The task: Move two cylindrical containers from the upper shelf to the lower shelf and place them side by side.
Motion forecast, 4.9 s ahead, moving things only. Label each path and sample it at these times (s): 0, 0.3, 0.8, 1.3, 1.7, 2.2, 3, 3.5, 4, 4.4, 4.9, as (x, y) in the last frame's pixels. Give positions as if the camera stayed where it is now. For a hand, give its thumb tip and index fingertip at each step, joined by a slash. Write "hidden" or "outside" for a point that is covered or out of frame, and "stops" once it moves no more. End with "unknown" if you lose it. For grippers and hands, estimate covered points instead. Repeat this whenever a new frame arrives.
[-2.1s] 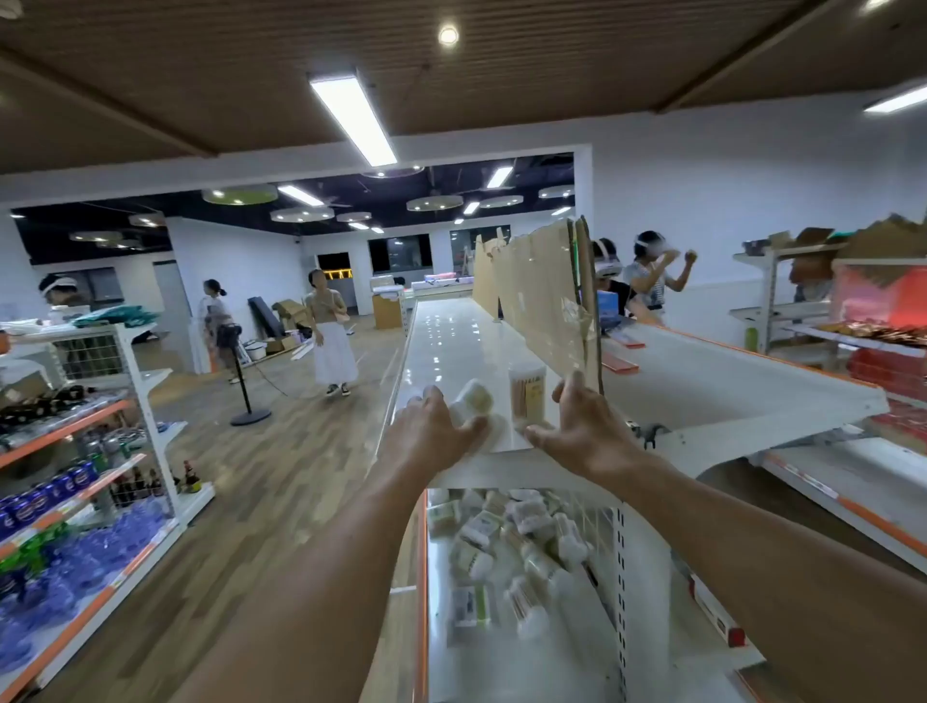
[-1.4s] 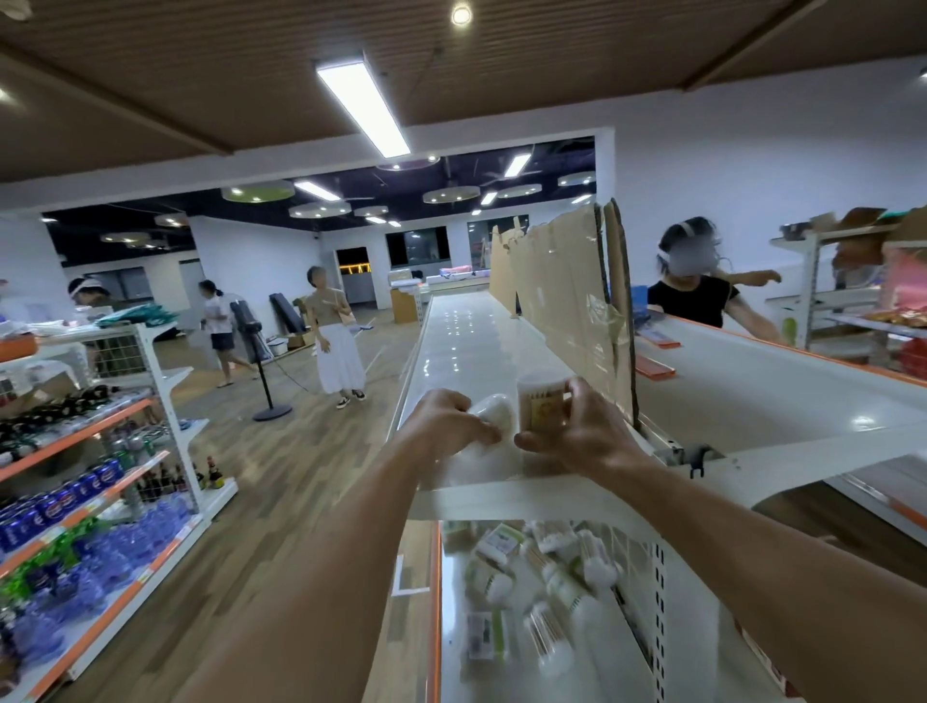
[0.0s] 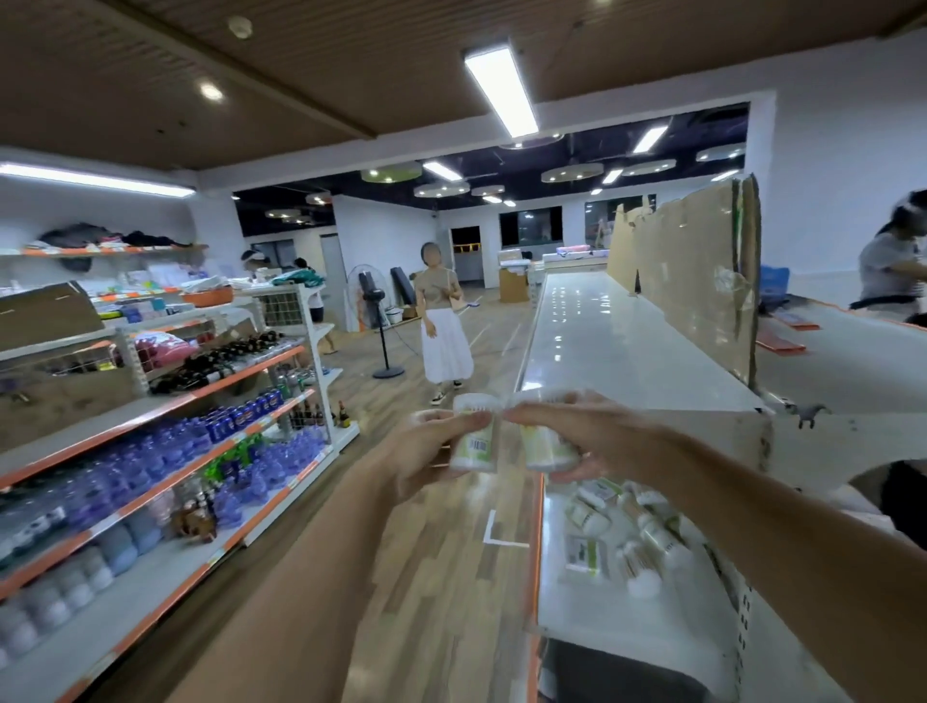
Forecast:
clear cotton swab container with white heart-shaped lid: (474, 432) (395, 452) (341, 428) (358, 380) (396, 354) (425, 328) (457, 308) (473, 297) (496, 297) (510, 305) (540, 310)
clear cotton swab container with white heart-shaped lid: (547, 432) (454, 442) (393, 422) (399, 379) (434, 359) (456, 333) (480, 310) (491, 297) (506, 297) (523, 302) (545, 311)
left hand: (491, 418)/(482, 424) (409, 436)/(402, 443) (348, 419)/(345, 427) (365, 374)/(365, 379) (399, 350)/(400, 352) (429, 326)/(429, 327) (459, 307)/(460, 308) (476, 296)/(477, 297) (499, 297)/(504, 299) (514, 307)/(522, 310) (546, 311)/(551, 314)
right hand: (501, 418)/(515, 421) (411, 432)/(430, 422) (369, 416)/(379, 407) (383, 379)/(393, 373) (421, 360)/(431, 357) (445, 332)/(454, 329) (473, 309)/(480, 307) (485, 296)/(491, 294) (501, 297)/(510, 296) (526, 307)/(530, 304) (550, 315)/(554, 316)

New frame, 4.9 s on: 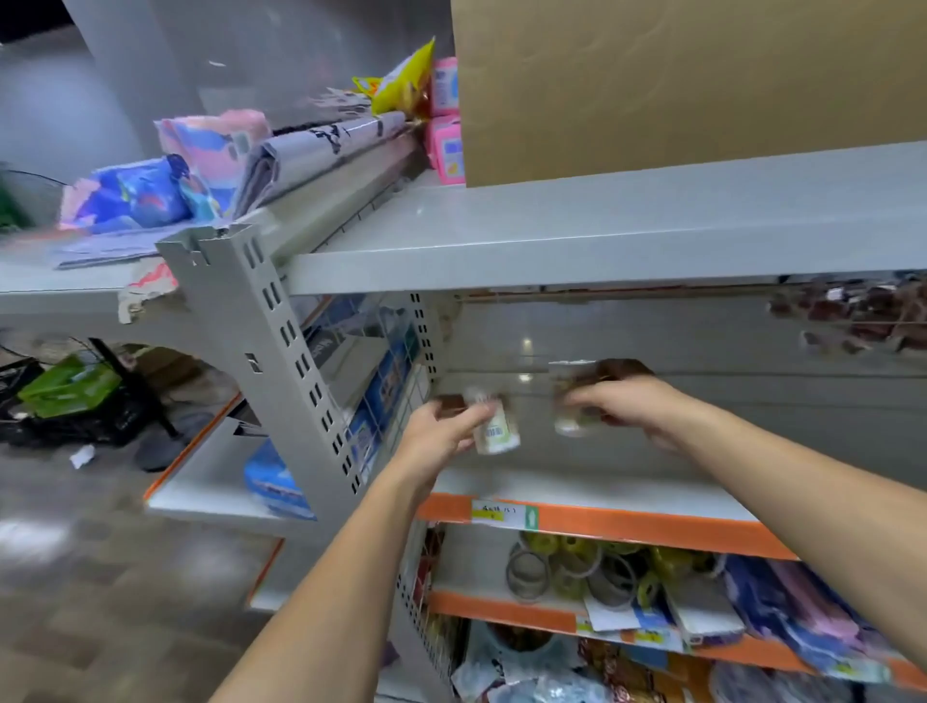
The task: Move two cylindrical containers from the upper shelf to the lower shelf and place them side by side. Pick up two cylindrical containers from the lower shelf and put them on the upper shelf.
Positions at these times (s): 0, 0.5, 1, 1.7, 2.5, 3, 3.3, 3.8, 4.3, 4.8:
clear cotton swab container with white heart-shaped lid: (492, 422) (476, 385) (471, 373) stops
clear cotton swab container with white heart-shaped lid: (575, 399) (522, 385) (513, 373) (504, 367) stops
left hand: (495, 407)/(481, 404) (485, 386)/(477, 376) (483, 376)/(469, 361) (486, 384)/(459, 361) (600, 400)/(603, 404) outside outside outside outside outside
right hand: (553, 399)/(563, 391) (514, 400)/(522, 377) (498, 381)/(521, 359) (492, 384)/(525, 351) (655, 414)/(662, 419) outside outside outside outside outside

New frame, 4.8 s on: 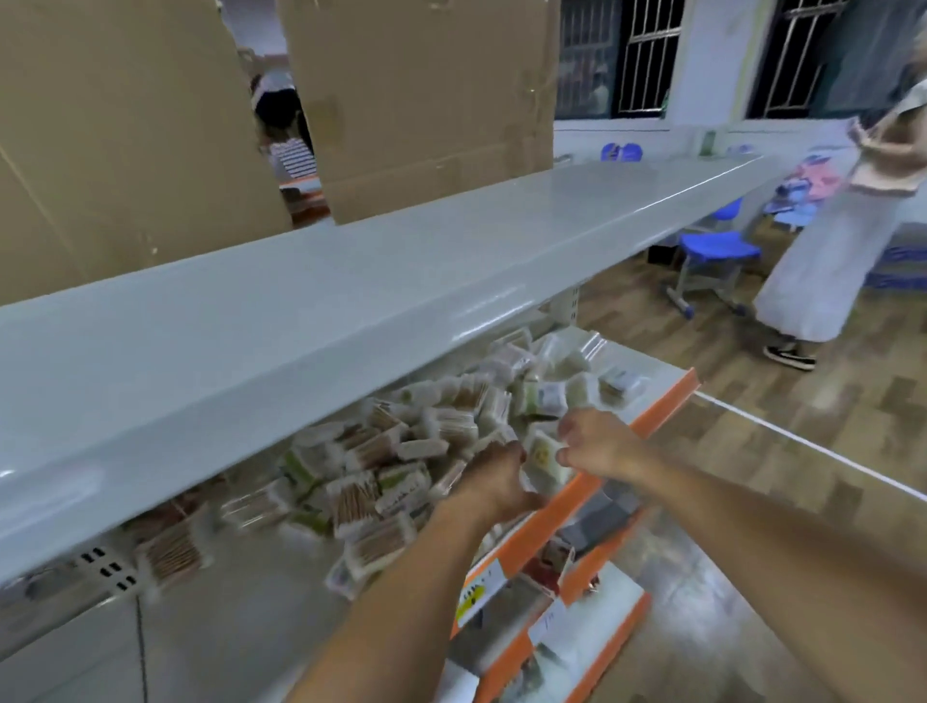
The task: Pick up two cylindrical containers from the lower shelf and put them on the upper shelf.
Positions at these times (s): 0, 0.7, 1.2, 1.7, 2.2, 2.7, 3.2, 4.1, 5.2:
clear cotton swab container with white heart-shaped lid: (472, 515) (502, 457) (465, 446) (409, 441) (275, 586) outside hidden hidden hidden
clear cotton swab container with white heart-shaped lid: (545, 457) (528, 476) (492, 449) (447, 425) (327, 510) outside outside hidden hidden
left hand: (548, 499)/(526, 460) (509, 439)/(506, 449) (473, 420)/(478, 426) (415, 419)/(418, 429) (286, 558)/(267, 569) outside unknown
right hand: (561, 454)/(563, 432) (541, 457)/(550, 433) (514, 438)/(506, 436) (470, 428)/(460, 419) (361, 528)/(350, 520) outside unknown

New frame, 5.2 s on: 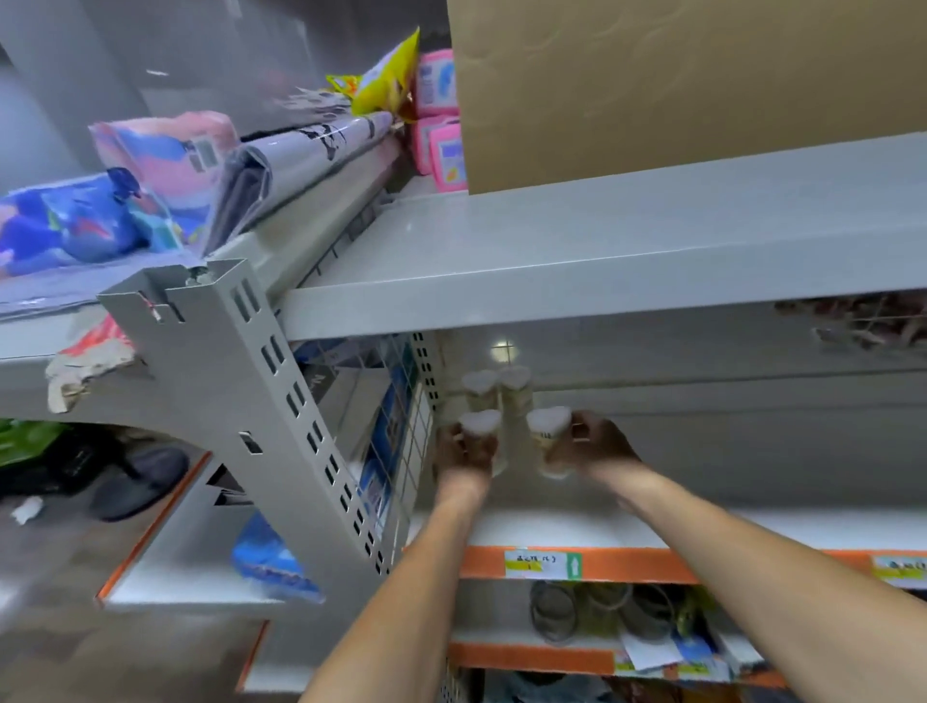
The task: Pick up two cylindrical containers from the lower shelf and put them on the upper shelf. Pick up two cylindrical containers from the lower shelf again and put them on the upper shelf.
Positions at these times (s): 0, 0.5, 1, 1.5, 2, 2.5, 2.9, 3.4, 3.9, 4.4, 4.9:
clear cotton swab container with white heart-shaped lid: (482, 439) (475, 419) (478, 416) (481, 419) (482, 419) (482, 419) hidden hidden hidden hidden hidden
clear cotton swab container with white heart-shaped lid: (550, 439) (527, 416) (521, 413) (521, 413) (520, 413) (520, 413) hidden hidden hidden hidden hidden
left hand: (490, 436)/(475, 429) (481, 424)/(469, 406) (487, 427)/(470, 404) (495, 439)/(457, 421) (558, 464)/(553, 463) outside outside outside outside outside outside
right hand: (549, 448)/(548, 429) (523, 436)/(532, 402) (517, 433)/(533, 399) (518, 440)/(548, 407) (604, 456)/(631, 438) outside outside outside outside outside outside

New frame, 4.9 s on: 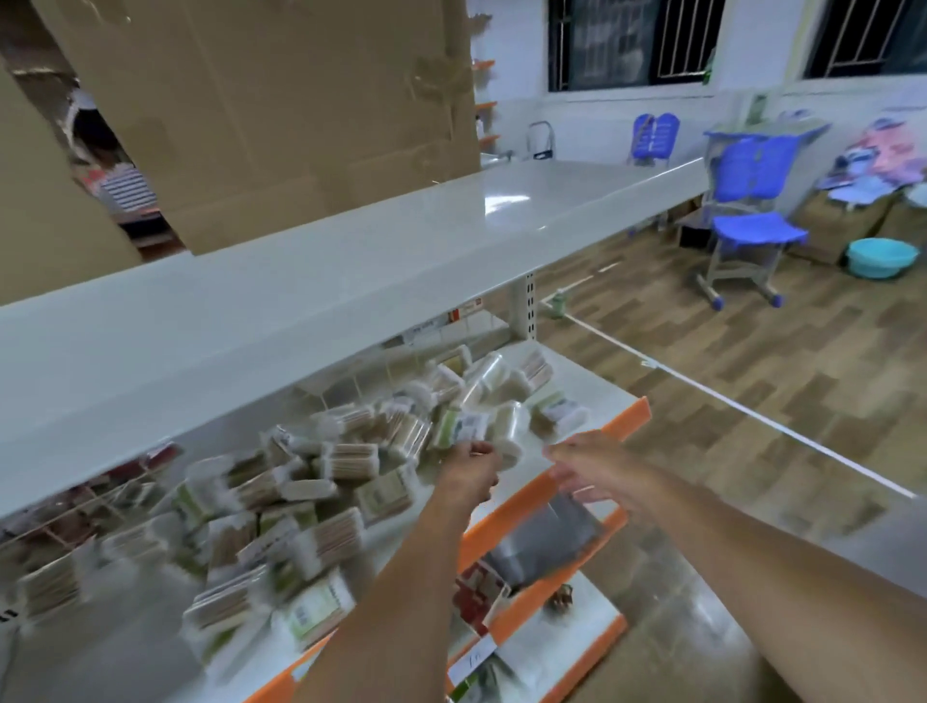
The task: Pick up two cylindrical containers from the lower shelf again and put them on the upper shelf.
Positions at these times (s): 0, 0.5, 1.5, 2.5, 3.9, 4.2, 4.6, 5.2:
clear cotton swab container with white heart-shaped lid: (507, 432) (514, 428) (479, 397) (431, 427) outside outside hidden hidden
clear cotton swab container with white heart-shaped lid: (529, 375) (529, 375) (519, 373) (481, 371) outside outside outside hidden
left hand: (501, 458)/(497, 450) (535, 408)/(498, 390) (485, 373)/(480, 380) (430, 399)/(428, 386) outside unknown
right hand: (540, 446)/(550, 453) (552, 381)/(554, 386) (536, 381)/(510, 363) (486, 381)/(473, 378) outside outside unknown

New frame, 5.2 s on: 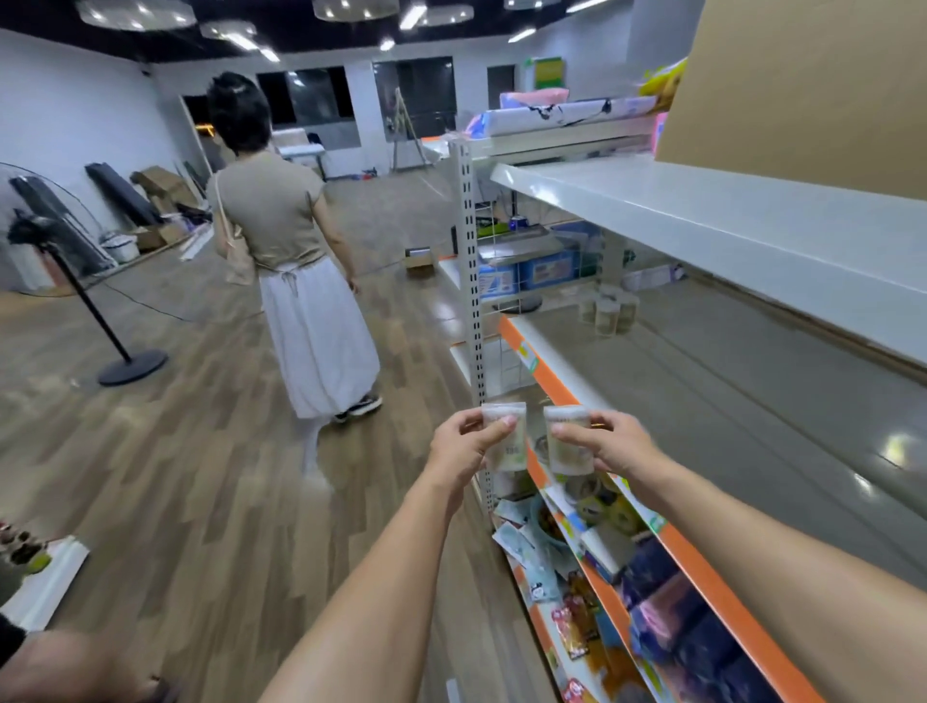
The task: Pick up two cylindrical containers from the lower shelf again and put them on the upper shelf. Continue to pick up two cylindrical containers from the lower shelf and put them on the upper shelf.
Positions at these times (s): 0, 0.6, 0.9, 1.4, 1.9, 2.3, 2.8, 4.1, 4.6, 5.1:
clear cotton swab container with white heart-shaped lid: (505, 436) (483, 344) (499, 322) (540, 303) (560, 303) (560, 301) (568, 302) (567, 305) (567, 305) hidden
clear cotton swab container with white heart-shaped lid: (569, 439) (519, 347) (534, 324) (568, 311) (575, 310) (576, 311) (574, 307) (580, 315) (580, 315) hidden
left hand: (515, 419)/(502, 413) (485, 335)/(481, 330) (501, 313)/(498, 311) (542, 298)/(541, 289) (556, 304)/(562, 297) (562, 299)/(568, 295) (568, 303)/(576, 292) (566, 341)/(567, 350) (607, 448)/(594, 441) outside
right hand: (551, 429)/(560, 424) (508, 341)/(521, 339) (526, 316)/(539, 317) (558, 305)/(569, 307) (567, 314)/(576, 307) (567, 315)/(576, 309) (566, 312)/(573, 308) (595, 366)/(615, 373) (619, 480)/(625, 489) outside

